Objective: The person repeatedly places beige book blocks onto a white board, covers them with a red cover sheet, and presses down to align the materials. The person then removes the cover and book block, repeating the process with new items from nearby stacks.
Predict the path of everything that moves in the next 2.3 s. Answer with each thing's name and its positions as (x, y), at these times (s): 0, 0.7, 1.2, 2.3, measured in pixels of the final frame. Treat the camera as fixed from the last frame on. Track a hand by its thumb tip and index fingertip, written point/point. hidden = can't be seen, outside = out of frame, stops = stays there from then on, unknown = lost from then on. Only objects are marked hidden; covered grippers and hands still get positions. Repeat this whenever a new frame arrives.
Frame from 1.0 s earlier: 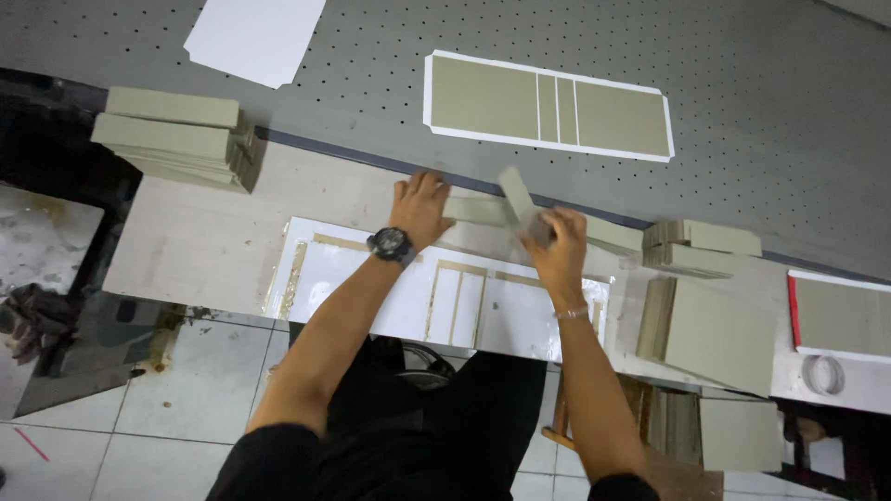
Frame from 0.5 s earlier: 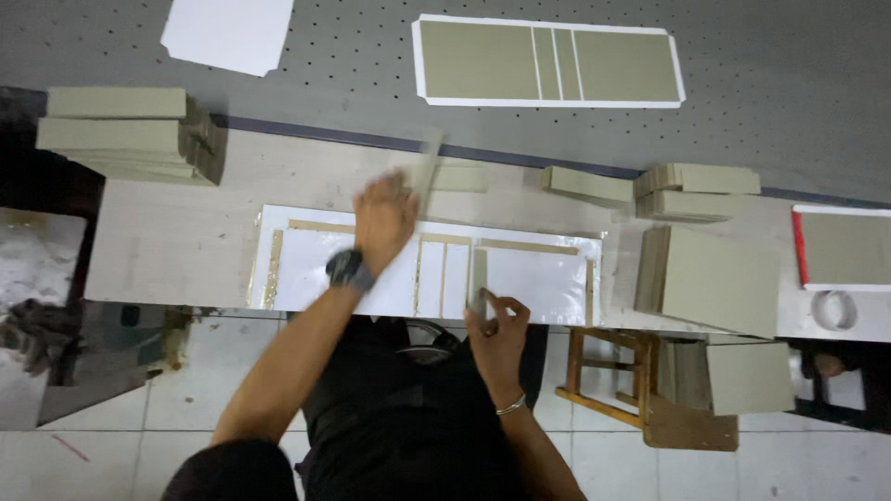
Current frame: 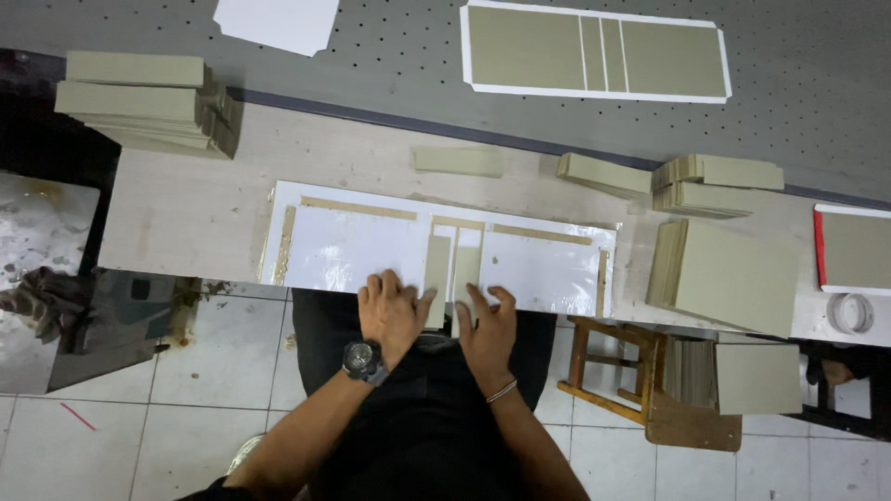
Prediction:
narrow beige cardboard strip: (437, 278) (440, 269) (441, 266) (454, 260)
narrow beige cardboard strip: (465, 285) (465, 275) (468, 270) (480, 266)
left hand: (433, 296)/(413, 298) (447, 290)/(444, 238) (446, 288)/(444, 236) (645, 290)/(676, 258)
right hand: (457, 305)/(468, 284) (455, 291)/(466, 271) (457, 278)/(472, 259) (731, 326)/(765, 298)

